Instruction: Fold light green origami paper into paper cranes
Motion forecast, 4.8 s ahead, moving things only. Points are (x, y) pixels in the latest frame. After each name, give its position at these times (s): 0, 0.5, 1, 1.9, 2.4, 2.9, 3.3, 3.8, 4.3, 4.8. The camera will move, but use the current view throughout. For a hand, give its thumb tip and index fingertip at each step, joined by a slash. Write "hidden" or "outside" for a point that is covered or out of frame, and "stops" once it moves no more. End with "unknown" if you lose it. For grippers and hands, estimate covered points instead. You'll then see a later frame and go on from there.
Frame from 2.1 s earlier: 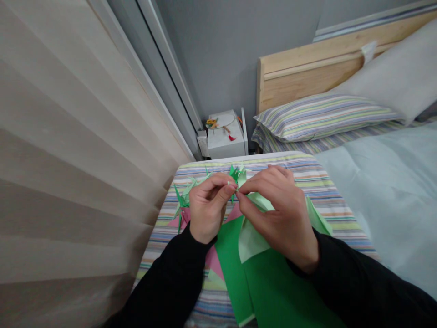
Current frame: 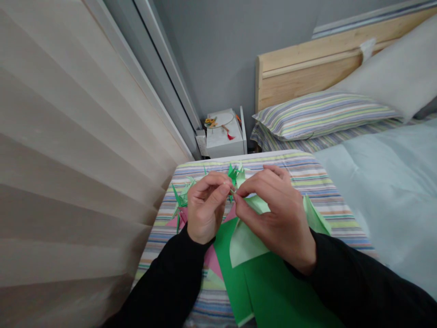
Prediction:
light green origami paper: (249, 233) (248, 233) (248, 234) (255, 235) (255, 237) (241, 228) (241, 227) (241, 228) (240, 229) (251, 232)
left hand: (231, 186)/(228, 190) (229, 185)/(228, 188) (229, 186)/(229, 190) (229, 185)/(229, 188) (234, 188)/(231, 192) (233, 188)/(230, 193) (234, 189)/(228, 188) (233, 189)/(230, 193) (236, 186)/(236, 192) (237, 193)/(238, 192)

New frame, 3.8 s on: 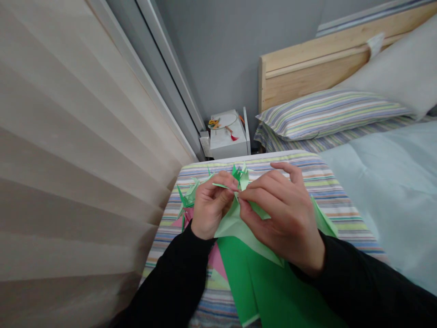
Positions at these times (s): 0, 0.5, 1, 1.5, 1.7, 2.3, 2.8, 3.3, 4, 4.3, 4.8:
light green origami paper: (246, 229) (245, 229) (256, 233) (255, 219) (243, 232) (248, 222) (241, 225) (258, 223) (261, 216) (264, 214) (265, 213)
left hand: (238, 190)/(235, 193) (240, 187)/(240, 192) (242, 194)/(243, 192) (244, 186)/(239, 188) (248, 185)/(239, 191) (249, 186)/(243, 191) (254, 189)/(246, 192) (254, 194)/(246, 205) (248, 190)/(243, 188) (249, 192)/(243, 187) (244, 195)/(244, 189)
right hand: (243, 197)/(242, 206) (240, 200)/(241, 200) (246, 196)/(246, 201) (245, 185)/(247, 195) (242, 188)/(246, 195) (250, 186)/(250, 195) (251, 188)/(252, 197) (256, 183)/(256, 194) (250, 188)/(250, 195) (249, 189)/(249, 195) (253, 195)/(247, 203)

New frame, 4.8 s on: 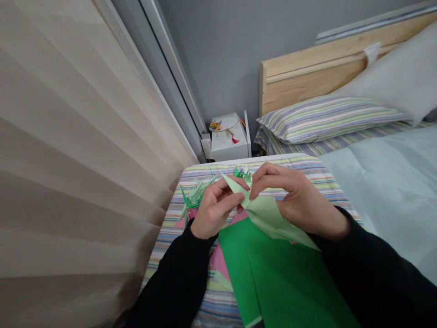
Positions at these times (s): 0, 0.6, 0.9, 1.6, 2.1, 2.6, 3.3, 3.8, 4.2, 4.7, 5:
light green origami paper: (268, 213) (271, 215) (269, 216) (268, 219) (269, 220) (269, 245) (265, 231) (259, 229) (256, 231) (257, 225) (257, 227)
left hand: (248, 195)/(247, 190) (244, 202)/(248, 193) (246, 197)/(248, 192) (242, 186)/(242, 190) (242, 183)/(236, 188) (252, 199)/(244, 199) (249, 193)/(243, 193) (251, 193)/(245, 197) (256, 199)/(247, 202) (261, 206)/(250, 206) (257, 206)/(247, 204)
right hand: (256, 196)/(250, 203) (253, 204)/(257, 207) (261, 199)/(256, 206) (258, 204)/(257, 211) (258, 210)/(258, 212) (245, 205)/(252, 212) (253, 205)/(255, 215) (253, 201)/(254, 209) (248, 194)/(253, 203) (253, 186)/(258, 192) (250, 192)/(256, 198)

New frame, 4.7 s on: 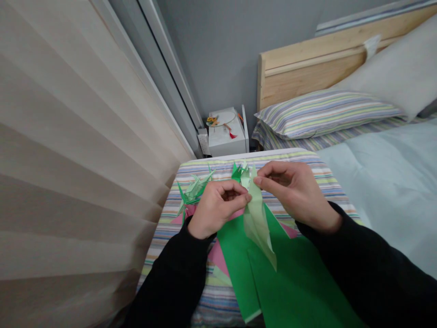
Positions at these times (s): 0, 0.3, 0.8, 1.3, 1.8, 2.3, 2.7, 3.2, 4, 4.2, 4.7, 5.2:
light green origami paper: (257, 220) (257, 222) (254, 216) (253, 213) (252, 202) (256, 170) (240, 164) (247, 170) (251, 165) (253, 168) (253, 193) (251, 194)
left hand: (261, 202)/(249, 202) (257, 202)/(247, 200) (249, 189)/(245, 195) (248, 189)/(241, 193) (248, 186)/(243, 191) (245, 184)/(241, 181) (241, 180)/(231, 174) (245, 186)/(240, 181) (247, 188)/(243, 182) (245, 186)/(244, 181) (197, 160)/(235, 172) (250, 189)/(244, 174)
right hand: (253, 181)/(258, 187) (250, 187)/(256, 193) (251, 190)/(258, 197) (252, 190)/(258, 199) (255, 183)/(259, 194) (249, 196)/(240, 199) (256, 182)/(252, 187) (246, 186)/(252, 193) (254, 186)/(255, 157) (270, 172)/(267, 155) (262, 171)/(262, 174) (258, 171)/(263, 166)

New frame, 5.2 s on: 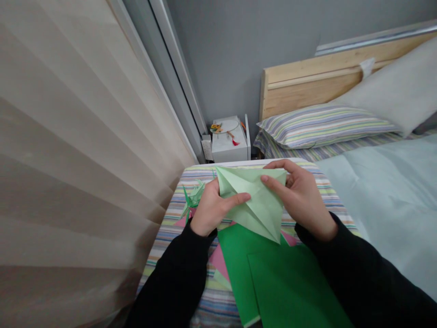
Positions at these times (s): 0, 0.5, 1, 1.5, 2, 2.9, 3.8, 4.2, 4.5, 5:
light green origami paper: (253, 199) (248, 199) (234, 179) (230, 173) (238, 178) (236, 169) (239, 172) (252, 189) (249, 178) (245, 178)
left hand: (253, 194)/(247, 179) (249, 191)/(241, 179) (221, 170)/(215, 163) (215, 167)/(209, 164) (225, 172)/(216, 168) (230, 176)/(224, 166) (238, 181)/(232, 168) (249, 191)/(245, 183) (226, 173)/(218, 169) (216, 169)/(212, 169)
right hand: (260, 178)/(264, 173) (267, 166)/(268, 175) (253, 183)/(259, 178) (251, 191)/(260, 164) (260, 179)/(271, 160) (265, 175)/(270, 171) (256, 181)/(262, 167) (262, 177)/(269, 158) (271, 167)/(277, 164) (266, 171)/(268, 166)

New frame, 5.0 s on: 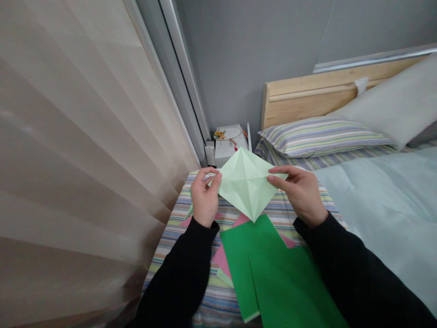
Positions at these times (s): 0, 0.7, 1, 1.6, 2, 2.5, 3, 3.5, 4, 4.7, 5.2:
light green origami paper: (247, 182) (249, 178) (249, 185) (249, 214) (257, 226) (252, 212) (256, 214) (256, 217) (254, 210) (255, 208) (256, 213)
left hand: (221, 173)/(217, 173) (231, 178)/(225, 171) (229, 179)/(224, 172) (242, 189)/(230, 173) (250, 193)/(243, 194) (226, 174)/(236, 171) (252, 197)/(248, 190) (257, 201)/(247, 191) (252, 193)/(247, 192) (247, 186)/(246, 184) (246, 187)/(243, 181)
right hand: (267, 177)/(269, 172) (269, 177)/(272, 172) (271, 176)/(275, 176) (261, 209)/(272, 216) (246, 206)/(257, 215) (252, 198)/(259, 208) (255, 199)/(256, 202) (244, 206)/(252, 210) (253, 200)/(257, 209) stops

